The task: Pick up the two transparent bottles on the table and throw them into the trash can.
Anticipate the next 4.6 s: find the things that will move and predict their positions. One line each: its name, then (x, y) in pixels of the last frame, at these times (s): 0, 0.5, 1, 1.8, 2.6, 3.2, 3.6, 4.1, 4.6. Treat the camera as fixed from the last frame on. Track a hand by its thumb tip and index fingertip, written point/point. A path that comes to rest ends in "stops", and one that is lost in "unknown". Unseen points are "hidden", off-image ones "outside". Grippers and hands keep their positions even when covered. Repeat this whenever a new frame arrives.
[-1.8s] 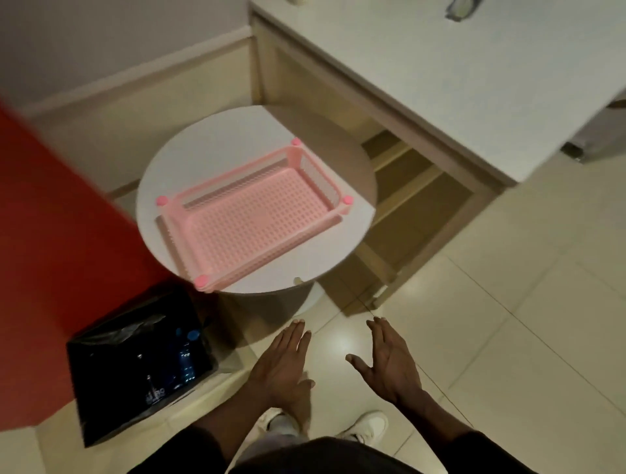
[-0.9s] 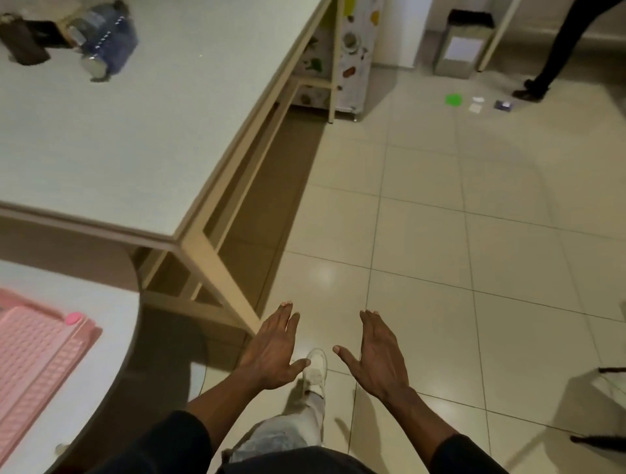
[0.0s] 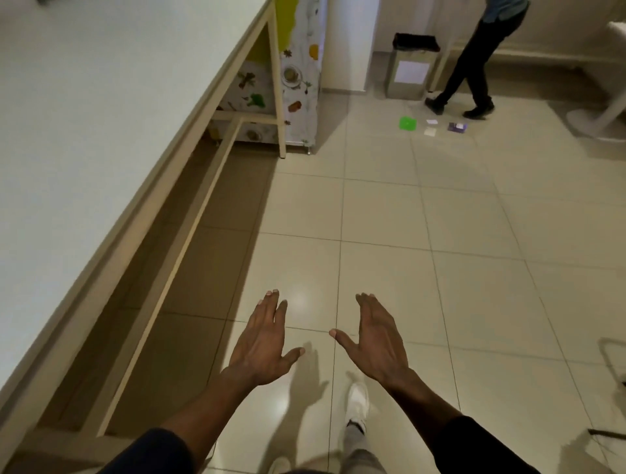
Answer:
blue transparent bottle: outside outside outside outside outside outside outside outside (70, 425)
left hand: (306, 342)/(283, 296) (299, 240)/(266, 210) (157, 130)/(110, 100) outside outside outside outside outside (127, 343)/(99, 434)
right hand: (334, 327)/(362, 294) (310, 219)/(323, 192) (187, 115)/(195, 92) outside outside outside outside outside (22, 288)/outside

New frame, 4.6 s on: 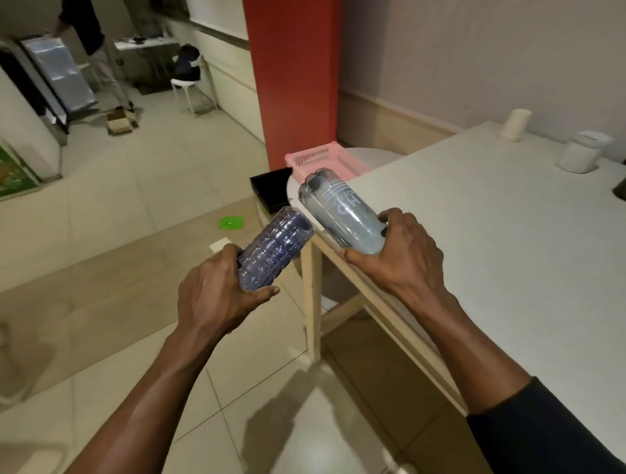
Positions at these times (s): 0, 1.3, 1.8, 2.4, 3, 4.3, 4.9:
blue transparent bottle: (268, 254) (170, 292) (158, 251) (180, 218) (213, 187) (277, 173) (269, 181)
grey transparent H2O bottle: (350, 217) (241, 258) (215, 228) (231, 207) (251, 190) (288, 187) (276, 190)
left hand: (279, 287)/(244, 257) (179, 287)/(153, 288) (156, 245)/(135, 243) (180, 207)/(163, 207) (211, 169)/(200, 171) (271, 160)/(263, 162) (251, 170)/(250, 164)
right hand: (342, 252)/(381, 220) (224, 261)/(248, 245) (189, 224)/(216, 215) (208, 193)/(233, 190) (229, 165)/(250, 172) (273, 161)/(282, 175) (259, 169)/(272, 170)

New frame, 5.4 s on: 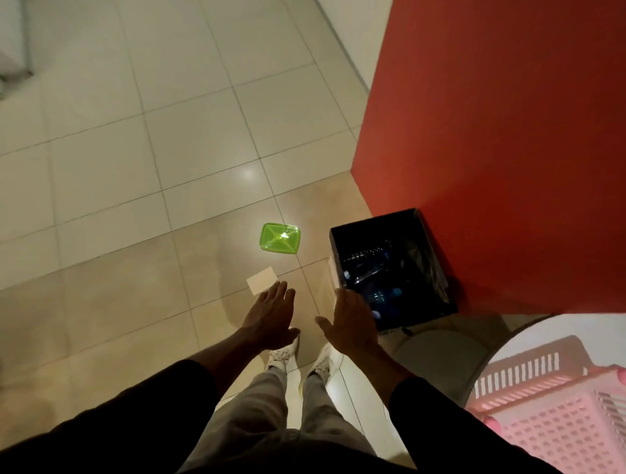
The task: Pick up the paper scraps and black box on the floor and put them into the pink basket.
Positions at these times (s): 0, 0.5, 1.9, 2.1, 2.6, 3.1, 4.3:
small white paper scrap with writing: (236, 354) (236, 354) (236, 354) (236, 354) (241, 352) (233, 354) (177, 384)
small black box: (266, 324) (266, 324) (266, 324) (266, 324) (266, 323) (264, 330) (235, 366)
left hand: (300, 329)/(289, 286) (241, 371)/(216, 336) (221, 370)/(211, 357) (232, 362)/(223, 349) (236, 360)/(232, 346) (228, 354)/(229, 359) (178, 402)/(175, 406)
right hand: (315, 316)/(338, 291) (260, 336)/(273, 303) (254, 344)/(247, 329) (261, 337)/(250, 326) (272, 336)/(260, 323) (263, 337)/(256, 327) (232, 399)/(254, 353)

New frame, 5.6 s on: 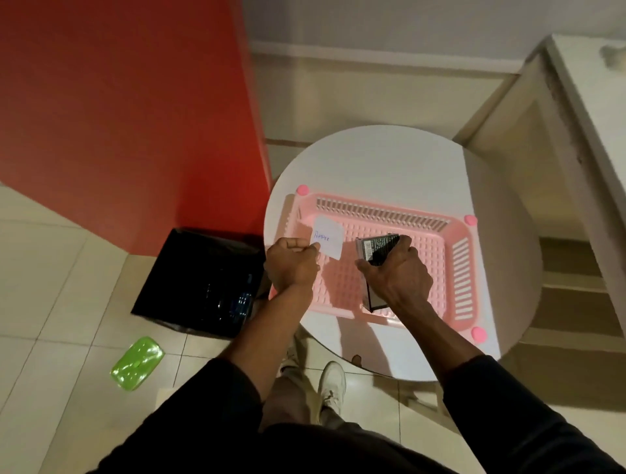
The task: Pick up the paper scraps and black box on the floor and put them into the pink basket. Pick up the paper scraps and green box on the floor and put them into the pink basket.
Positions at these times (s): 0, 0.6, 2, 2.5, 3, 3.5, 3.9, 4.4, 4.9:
small white paper scrap with writing: (327, 237) (326, 221) (315, 225) (316, 226) (316, 226) (316, 226) (316, 226) (316, 226) hidden
small black box: (378, 264) (385, 275) (349, 243) stops
left hand: (318, 246)/(308, 246) (319, 224)/(314, 223) (326, 254)/(320, 231) (330, 257)/(322, 229) (313, 263)/(312, 229) (257, 323)/(226, 295) (199, 411)/(146, 400) outside outside
right hand: (358, 261)/(399, 247) (368, 261)/(407, 255) (331, 222)/(375, 219) (344, 226)/(372, 230) (327, 251)/(343, 237) (273, 301)/(286, 268) (196, 409)/(199, 357) outside/(95, 464) outside/(49, 459)

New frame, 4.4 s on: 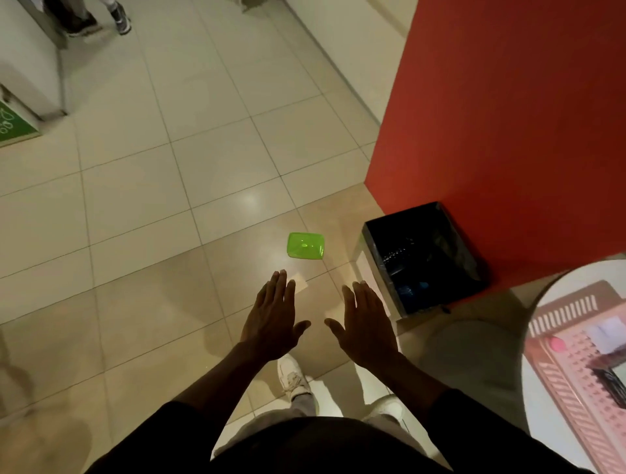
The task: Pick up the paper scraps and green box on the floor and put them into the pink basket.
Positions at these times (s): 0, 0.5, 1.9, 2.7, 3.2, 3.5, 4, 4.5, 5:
beige paper card: (298, 282) (298, 282) (298, 282) (299, 284) (287, 268) (277, 247) (278, 213) (296, 206) (293, 210)
green plastic box lid: (305, 245) (305, 245) (305, 245) (304, 246) (304, 244) (297, 233) (308, 203) (337, 194) (348, 216)
left hand: (309, 317)/(287, 278) (280, 299)/(258, 265) (290, 276)/(281, 267) (293, 287)/(287, 281) (284, 271)/(281, 271) (274, 251)/(271, 255) (272, 212)/(268, 217) (291, 201)/(286, 204) (292, 203)/(286, 204)
right hand: (327, 322)/(349, 291) (308, 284)/(327, 259) (304, 246)/(310, 235) (307, 256)/(304, 231) (314, 242)/(311, 237) (310, 233)/(308, 227) (322, 202)/(323, 197) (352, 198)/(357, 189) (357, 224)/(368, 222)

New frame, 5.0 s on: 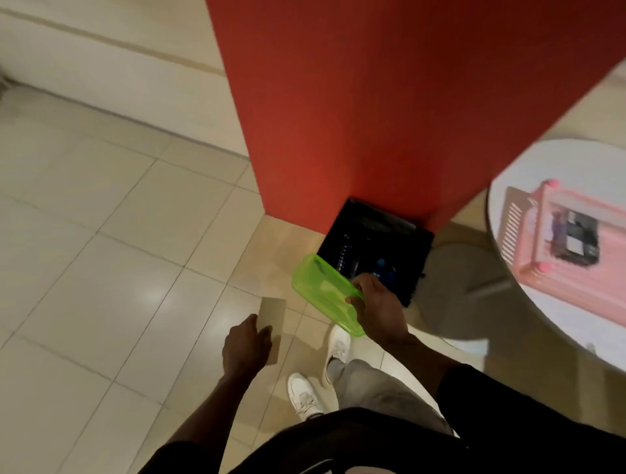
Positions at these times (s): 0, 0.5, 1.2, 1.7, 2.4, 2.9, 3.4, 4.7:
beige paper card: (271, 327) (355, 317) (555, 310) outside outside outside outside outside
green plastic box lid: (330, 293) (422, 323) outside outside outside outside outside outside
left hand: (268, 326)/(261, 331) (356, 320)/(342, 319) (555, 309)/(541, 297) outside outside/(620, 230) outside outside/(613, 263) (619, 301)/(605, 261)
right hand: (350, 298)/(357, 290) (454, 333)/(459, 328) outside outside outside outside outside outside

